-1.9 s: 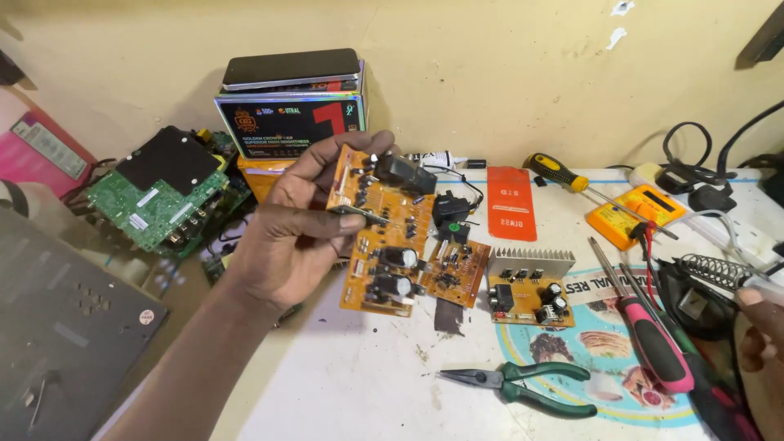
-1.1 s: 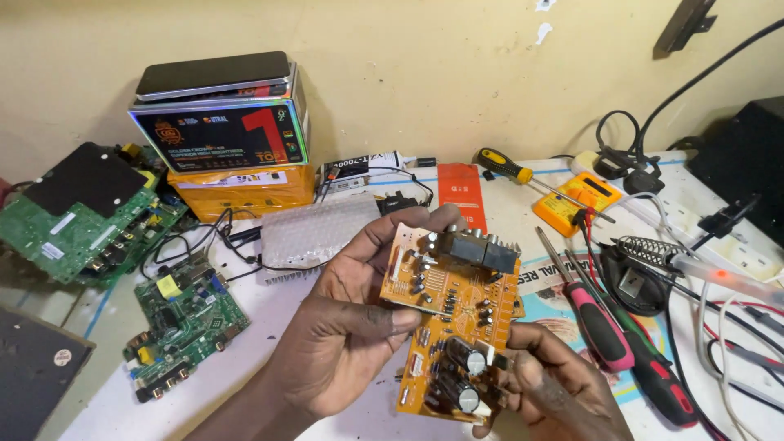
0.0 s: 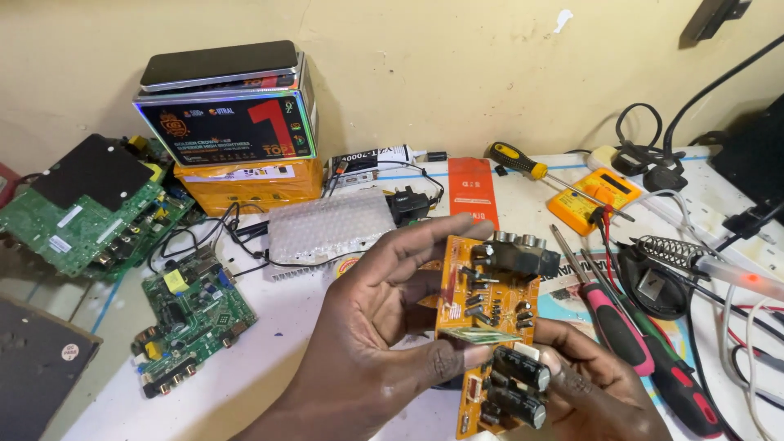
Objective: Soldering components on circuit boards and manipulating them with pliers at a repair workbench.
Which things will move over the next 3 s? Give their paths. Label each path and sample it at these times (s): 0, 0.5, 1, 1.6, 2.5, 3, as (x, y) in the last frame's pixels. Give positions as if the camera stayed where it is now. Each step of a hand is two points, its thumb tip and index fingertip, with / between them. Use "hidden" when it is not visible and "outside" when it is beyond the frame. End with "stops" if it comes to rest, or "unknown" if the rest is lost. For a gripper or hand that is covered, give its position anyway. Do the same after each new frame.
large orange circuit board with green underside: (492, 331) (501, 331) (501, 315) (501, 314) (479, 324) (493, 314)
left hand: (490, 349)/(471, 224) (496, 369)/(489, 229) (454, 328)/(461, 211) (432, 316)/(447, 213) (490, 310)/(450, 239) (439, 271)/(449, 228)
right hand: (545, 356)/(516, 331) (544, 355)/(520, 330) (558, 355)/(538, 319) (546, 362)/(541, 319) (500, 382)/(515, 331) (535, 360)/(522, 324)

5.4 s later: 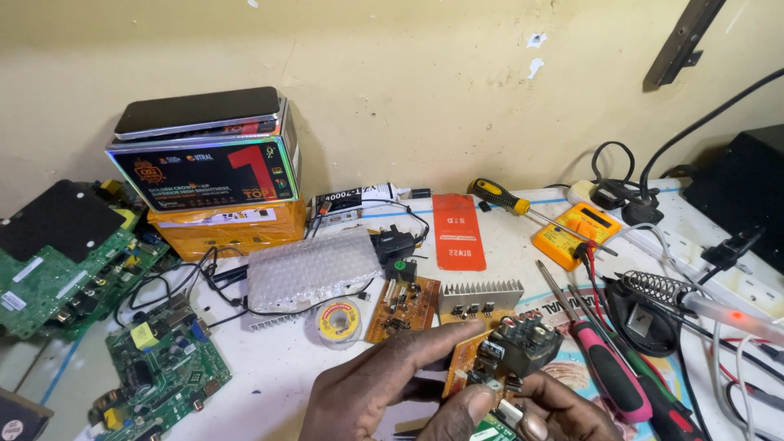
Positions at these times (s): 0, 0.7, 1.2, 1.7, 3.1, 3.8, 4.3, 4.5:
large orange circuit board with green underside: (502, 374) (519, 372) (545, 386) (546, 382) (395, 308) (460, 370) (464, 377) (464, 378)
soldering iron with translucent handle: (725, 315) (725, 315) (725, 315) (725, 315) (754, 265) (597, 353) (557, 394) (560, 391)
left hand: (480, 388)/(481, 319) (445, 365)/(431, 342) (457, 393)/(465, 364) (453, 381)/(451, 359) (335, 299)/(317, 286) (417, 348)/(403, 328) (345, 356)/(353, 305) (332, 355)/(347, 308)
right hand: (520, 409)/(503, 386) (536, 418)/(559, 368) (601, 423)/(615, 377) (593, 398)/(628, 392) outside/(780, 371) (554, 331)/(560, 308) (508, 418)/(524, 350) (509, 423)/(529, 352)

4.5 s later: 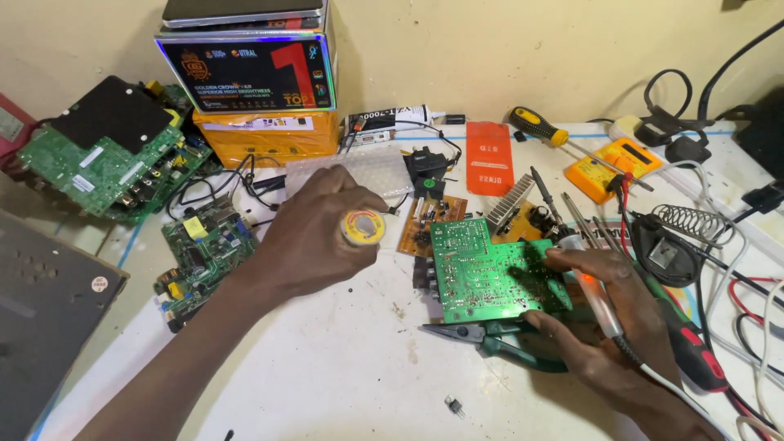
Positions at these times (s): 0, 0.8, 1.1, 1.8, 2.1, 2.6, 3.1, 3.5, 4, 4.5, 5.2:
large orange circuit board with green underside: (492, 274) (527, 257) (625, 238) (524, 274) (494, 276) (490, 300) (492, 304) (493, 305) (490, 306) stops
soldering iron with translucent handle: (586, 279) (564, 295) (766, 251) (599, 308) (552, 311) (562, 292) (577, 306) (572, 308) (558, 322) (557, 320) (540, 327)
yellow solder wire spool: (363, 227) (435, 269) (435, 275) (431, 267) (408, 260) (403, 259) stops
left hand: (370, 249)/(385, 211) (475, 255)/(469, 252) (465, 255)/(463, 262) (467, 249)/(466, 243) (443, 246)/(438, 240) (428, 269)/(426, 268) (424, 282)/(426, 283) stops
right hand: (530, 313)/(558, 253) (543, 300)/(539, 268) (715, 253)/(745, 218) (571, 313)/(596, 299) (531, 333)/(545, 298) (596, 323)/(556, 263) (582, 307)/(569, 291) (578, 314)/(564, 293) (563, 324)/(556, 303) (562, 321)/(557, 299) (540, 340)/(533, 313)

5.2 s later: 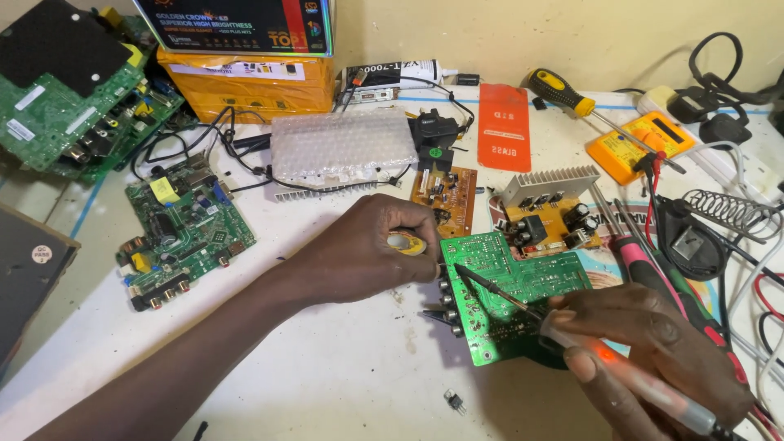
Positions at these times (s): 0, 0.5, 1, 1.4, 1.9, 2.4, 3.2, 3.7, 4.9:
large orange circuit board with green underside: (508, 300) (509, 302) (506, 300) (528, 287) (540, 286) (539, 270) (526, 263) (523, 261) (482, 230)
soldering iron with translucent handle: (597, 350) (602, 343) (599, 331) (624, 320) (651, 319) (657, 314) (638, 313) (640, 312) (756, 283)
yellow solder wire spool: (407, 243) (402, 244) hidden hidden hidden (432, 291) stops
left hand: (430, 270)/(435, 273) (428, 270)/(430, 272) (428, 281)/(426, 273) (453, 272)/(475, 251) (482, 278)/(485, 246) (479, 268)/(467, 239) (479, 263)/(464, 241) (481, 261)/(455, 242) (414, 184)/(416, 180)
right hand: (573, 350)/(565, 317) (586, 336)/(575, 299) (589, 329)/(566, 301) (613, 324)/(602, 294) (651, 319)/(637, 292) (654, 321)/(633, 285) (637, 322)/(627, 282) (640, 325)/(622, 285) outside/(746, 269)

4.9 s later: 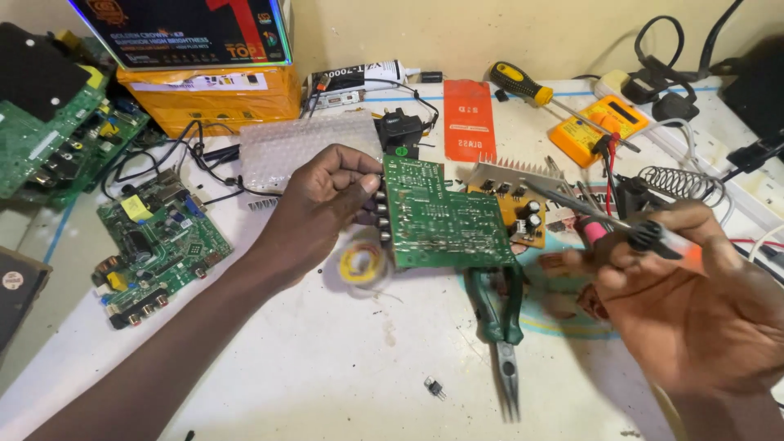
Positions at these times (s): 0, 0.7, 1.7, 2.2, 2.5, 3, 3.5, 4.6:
soldering iron with translucent handle: (680, 247) (647, 252) (626, 265) (624, 264) (622, 264) (645, 276) (632, 280) outside
left hand: (376, 182)/(379, 178) (420, 206)/(415, 185) (447, 225)/(457, 208) (449, 226)/(458, 209) (449, 229)/(458, 210) (444, 224)/(458, 207) (441, 225)/(461, 215) (431, 214)/(446, 209)
right hand: (719, 252)/(671, 235) (675, 248)/(636, 232) (645, 254)/(598, 244) (646, 253)/(599, 246) (642, 254)/(597, 247) (658, 285)/(636, 256) (649, 280)/(618, 260) outside

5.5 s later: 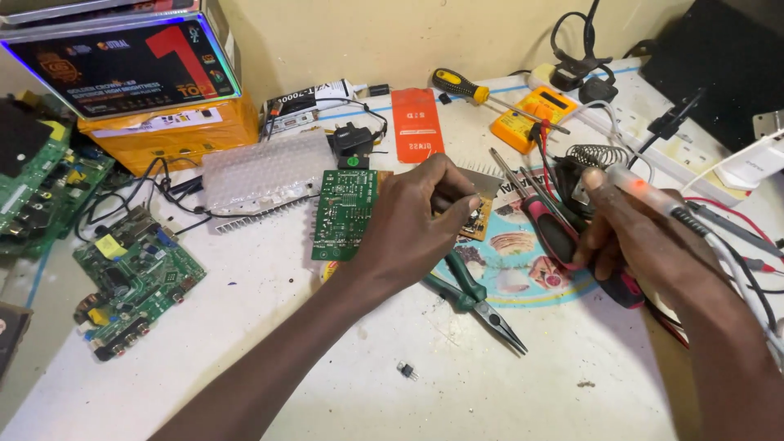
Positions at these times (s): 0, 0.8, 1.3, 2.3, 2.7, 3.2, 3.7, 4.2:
green-handled needle-nose pliers: (474, 301) (460, 282) (494, 266) (561, 205) (561, 212) (569, 219) (572, 226) (571, 228)
left hand: (479, 201)/(469, 204) (449, 174)/(451, 168) (477, 192)/(488, 185) (474, 188)/(477, 170) (488, 186)/(500, 167) (493, 188)/(506, 171) (497, 192)/(514, 175) (505, 196)/(517, 177)
right hand: (588, 171)/(592, 245) (449, 297)/(456, 275) (496, 238)/(484, 243) (533, 209)/(533, 217) (562, 228)/(561, 220) (569, 234)/(572, 228) (583, 234)/(589, 244) (546, 209)/(576, 238)

